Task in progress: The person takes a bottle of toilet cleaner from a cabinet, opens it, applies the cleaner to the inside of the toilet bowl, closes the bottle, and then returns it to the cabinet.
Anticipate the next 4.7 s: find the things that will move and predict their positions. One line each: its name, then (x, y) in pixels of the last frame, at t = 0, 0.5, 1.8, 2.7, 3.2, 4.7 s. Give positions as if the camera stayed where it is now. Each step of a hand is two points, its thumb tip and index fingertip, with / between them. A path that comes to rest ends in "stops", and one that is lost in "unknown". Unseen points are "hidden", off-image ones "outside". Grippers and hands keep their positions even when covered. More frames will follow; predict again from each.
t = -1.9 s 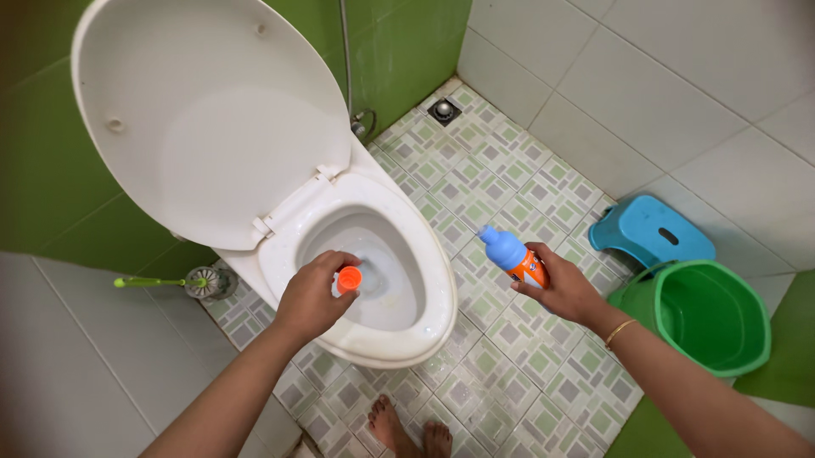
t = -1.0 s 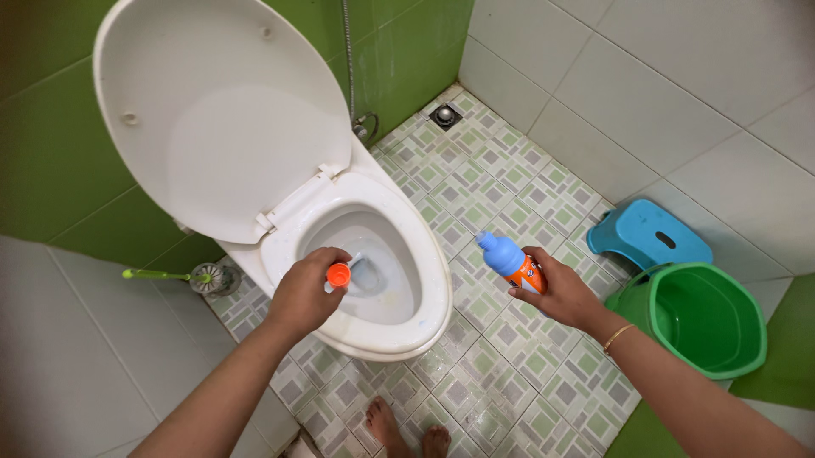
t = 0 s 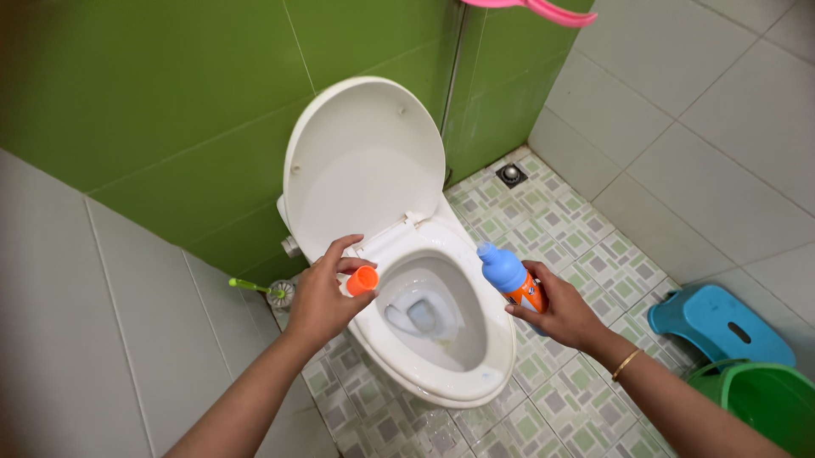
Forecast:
blue toilet cleaner bottle: (514, 282) (493, 275) (468, 264) (470, 259) (473, 271) (496, 285)
orange bottle cap: (363, 280) (379, 287) (422, 232) (430, 207) (432, 207) (468, 210)
left hand: (373, 293)/(362, 239) (396, 296)/(381, 254) (430, 240)/(425, 212) (445, 199)/(445, 187) (462, 189)/(445, 159) (472, 211)/(468, 177)
right hand: (506, 308)/(516, 268) (487, 304)/(498, 261) (463, 293)/(478, 244) (456, 291)/(478, 234) (460, 303)/(472, 243) (505, 295)/(478, 272)

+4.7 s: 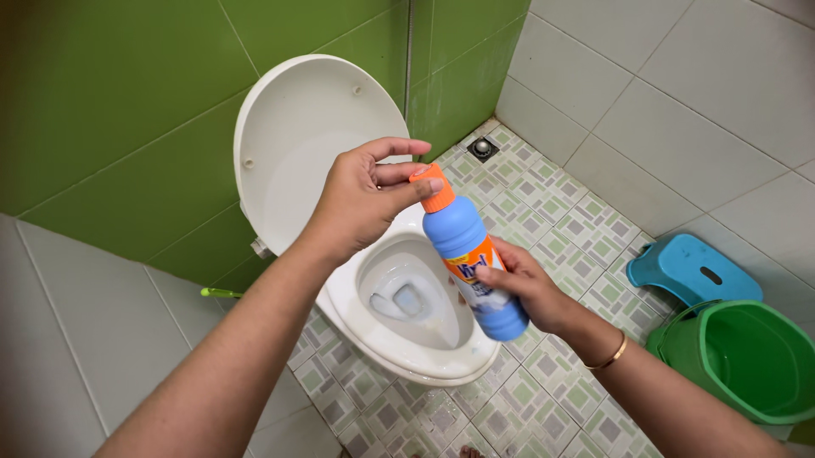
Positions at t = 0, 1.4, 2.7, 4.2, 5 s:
blue toilet cleaner bottle: (471, 261) (500, 269) (363, 107) hidden hidden
orange bottle cap: (432, 187) (458, 160) outside hidden hidden
left hand: (435, 187)/(428, 152) (465, 157)/(469, 166) (172, 226)/(213, 196) unknown
right hand: (480, 270)/(453, 250) (526, 227)/(451, 255) (342, 5)/(302, 54) unknown

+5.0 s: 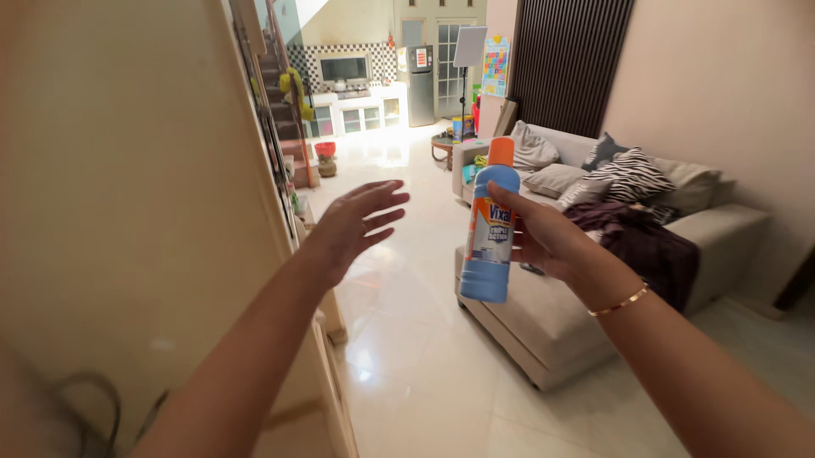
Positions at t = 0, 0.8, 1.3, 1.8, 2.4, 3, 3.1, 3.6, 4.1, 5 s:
blue toilet cleaner bottle: (492, 228) (434, 140) (395, 110) (389, 96) (370, 89) (340, 78) (333, 75) (295, 57) (263, 42) (256, 41)
orange bottle cap: (500, 151) (436, 96) (394, 78) (390, 73) (370, 70) (338, 62) (331, 59) (295, 43) (265, 29) (252, 29)
left hand: (388, 184)/(400, 182) (351, 106)/(373, 104) (345, 96)/(352, 101) (357, 89)/(364, 95) (347, 90)/(349, 95) (333, 85)/(334, 89) (332, 85)/(329, 88) (298, 67)/(292, 68) (259, 48)/(257, 39) (260, 54)/(258, 50)
right hand: (492, 185)/(481, 206) (435, 124)/(433, 142) (396, 97)/(394, 111) (390, 88)/(390, 97) (370, 83)/(369, 91) (336, 73)/(340, 78) (328, 70)/(332, 74) (290, 61)/(287, 63) (258, 44)/(253, 44) (245, 44)/(243, 34)

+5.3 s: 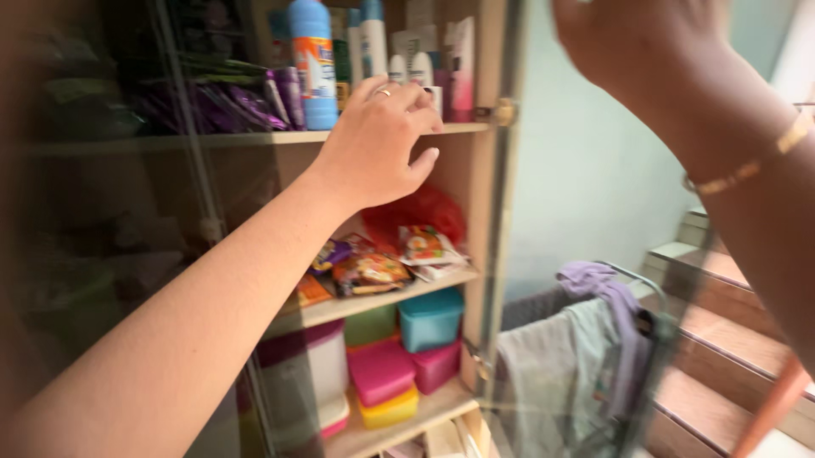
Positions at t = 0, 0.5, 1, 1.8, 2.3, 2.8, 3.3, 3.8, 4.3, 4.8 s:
tinted glass cabinet door: (599, 229) (585, 240) (443, 250) (387, 237) (159, 332) hidden hidden hidden hidden hidden
left hand: (431, 151)/(431, 132) (398, 182)/(395, 153) (253, 246)/(233, 196) (176, 280)/(163, 217) outside unknown

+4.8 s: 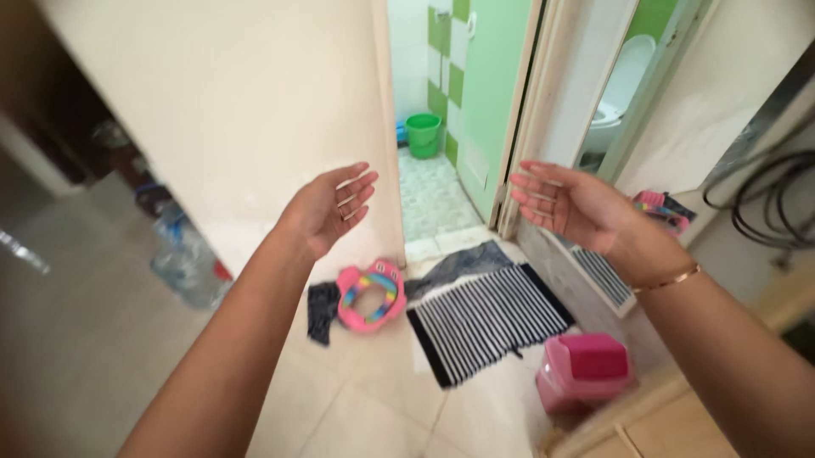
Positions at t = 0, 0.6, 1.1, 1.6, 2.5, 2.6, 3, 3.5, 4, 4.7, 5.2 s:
left hand: (355, 173)/(369, 170) (435, 105)/(437, 108) (436, 62)/(437, 67) (421, 49)/(421, 52) (417, 42)/(418, 46) (416, 40)/(417, 45) (404, 27)/(406, 32) (377, 30)/(379, 34) (329, 41)/(330, 46) (311, 69)/(315, 76) (327, 81)/(325, 90)
right hand: (543, 170)/(526, 167) (529, 120)/(524, 119) (499, 74)/(496, 80) (461, 47)/(459, 53) (449, 30)/(446, 36) (447, 31)/(445, 36) (439, 25)/(438, 30) (401, 24)/(399, 28) (351, 32)/(349, 37) (317, 65)/(316, 71) (309, 79)/(309, 84)

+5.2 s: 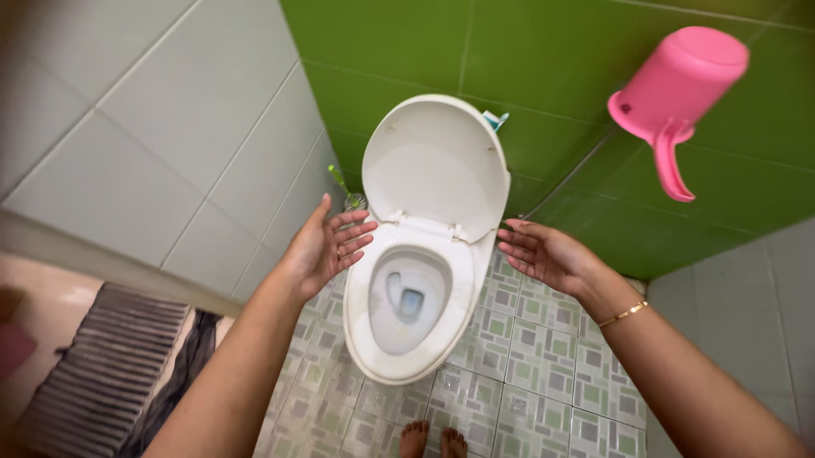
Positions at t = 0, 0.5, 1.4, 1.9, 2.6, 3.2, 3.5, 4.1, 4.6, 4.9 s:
left hand: (325, 196)/(368, 214) (297, 228)/(339, 236) (291, 218)/(310, 223) (244, 194)/(264, 200) (323, 172)/(339, 184) (590, 315)/(594, 334) outside outside outside outside
right hand: (519, 225)/(509, 226) (494, 218)/(487, 221) (475, 215)/(468, 217) (404, 200)/(400, 202) (478, 233)/(473, 233) outside outside outside unknown

